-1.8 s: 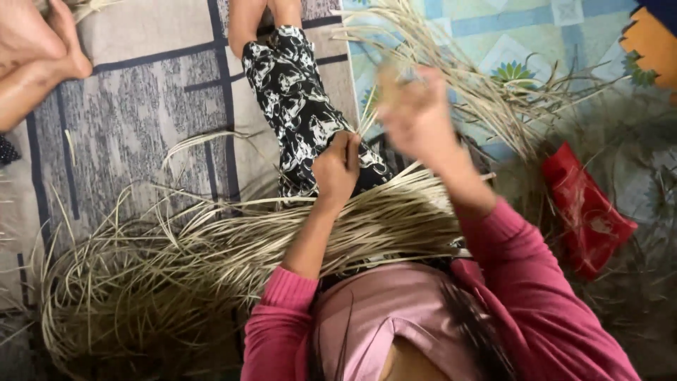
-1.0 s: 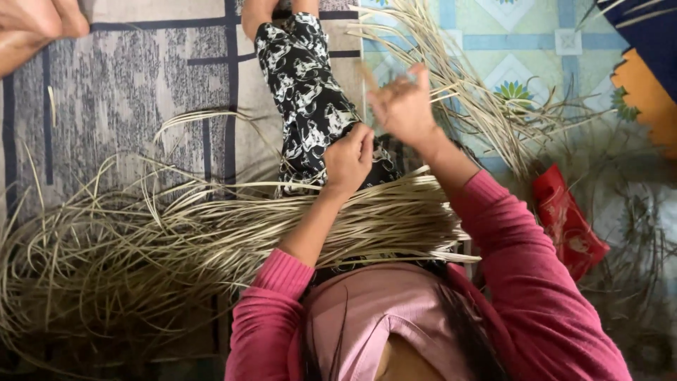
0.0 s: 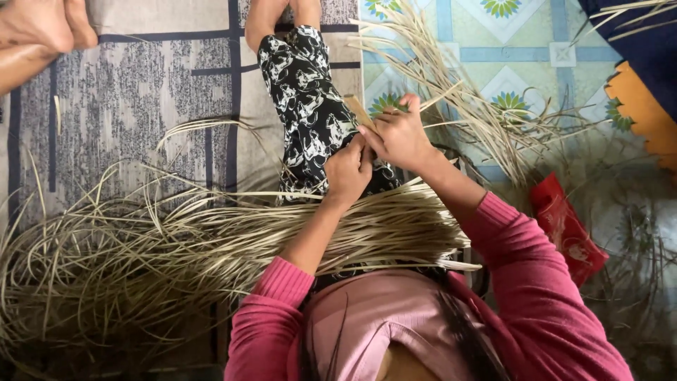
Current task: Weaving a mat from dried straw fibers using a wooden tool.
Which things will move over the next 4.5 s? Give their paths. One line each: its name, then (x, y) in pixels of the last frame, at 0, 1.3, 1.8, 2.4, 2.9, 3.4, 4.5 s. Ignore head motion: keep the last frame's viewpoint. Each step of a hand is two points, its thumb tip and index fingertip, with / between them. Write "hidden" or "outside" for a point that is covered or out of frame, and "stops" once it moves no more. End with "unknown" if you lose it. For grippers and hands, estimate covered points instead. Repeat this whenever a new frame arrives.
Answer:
flat wooden stick tool: (367, 122) (421, 101) (366, 119) (459, 91) (390, 159) (462, 98) (411, 157)
few long dried straw strands: (370, 143) (389, 133) (377, 139) (391, 125) (367, 135) (407, 153) (387, 175)
left hand: (369, 145)/(367, 141) (372, 149)/(369, 152) (370, 148)/(371, 146) (374, 148)/(371, 154) (364, 142)/(371, 147) (396, 166)/(403, 177) (390, 185)/(389, 179)
right hand: (359, 129)/(379, 134) (418, 107)/(416, 107) (359, 121)/(377, 126) (461, 81)/(465, 92) (369, 148)/(379, 144) (441, 81)/(452, 88) (392, 162)/(394, 164)

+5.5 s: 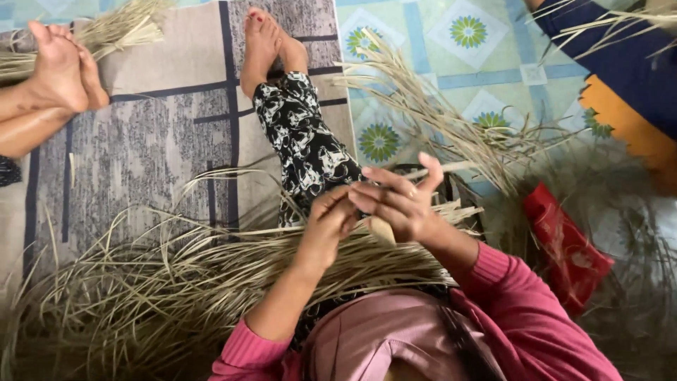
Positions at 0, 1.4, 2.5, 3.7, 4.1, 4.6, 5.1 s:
flat wooden stick tool: (381, 225) (409, 173) (413, 139) (448, 103) (358, 180) (389, 121) (400, 155)
few long dried straw strands: (358, 190) (386, 198) (369, 174) (366, 192) (354, 197) (370, 186) (346, 180)
left hand: (350, 197)/(362, 198) (377, 214)/(380, 215) (351, 192)/(352, 199) (351, 215)/(354, 224) (355, 207)/(357, 216) (351, 219)/(355, 233) (327, 199)/(334, 204)
right hand: (364, 220)/(354, 199) (399, 181)/(412, 187) (410, 144)/(407, 148) (431, 98)/(436, 113) (348, 185)/(362, 197) (377, 119)/(385, 119) (405, 147)/(379, 143)

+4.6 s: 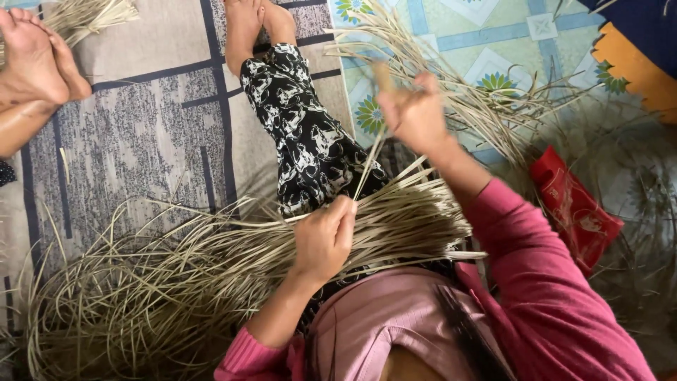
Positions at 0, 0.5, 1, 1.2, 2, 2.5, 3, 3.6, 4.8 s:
flat wooden stick tool: (387, 93) (398, 134) (379, 120) (465, 61) (355, 183) (511, 53) (375, 177) (491, 45) (448, 45)
few long dried straw strands: (368, 167) (342, 162) (345, 178) (342, 163) (342, 195) (359, 142) (356, 174) (269, 154) (142, 255)
left hand: (349, 205)/(354, 219) (325, 183)/(332, 187) (325, 202)/(335, 210) (277, 225)/(290, 217) (343, 211)/(342, 215) (249, 210)/(258, 217) (350, 168)/(351, 182) (91, 272)/(75, 285) outside
right hand: (373, 91)/(382, 90) (404, 124)/(375, 121) (370, 108)/(372, 114) (459, 46)/(473, 36) (344, 194)/(363, 202) (505, 43)/(500, 67) (357, 173)/(345, 156) (486, 28)/(469, 54) (447, 18)/(433, 25)

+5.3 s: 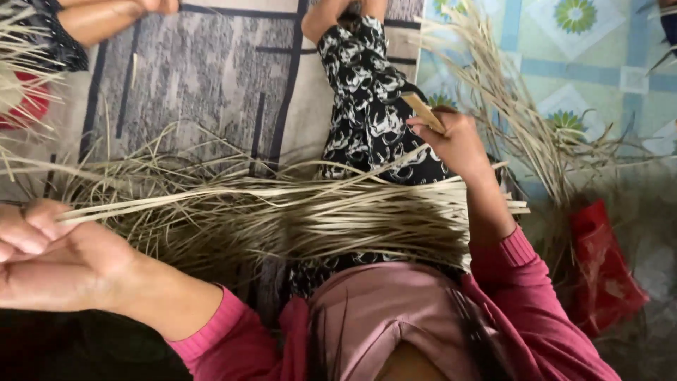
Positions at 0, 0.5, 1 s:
flat wooden stick tool: (429, 119) (436, 132) (427, 145)
right hand: (418, 131)/(413, 124) (422, 138)/(428, 137) (437, 138)/(435, 138)

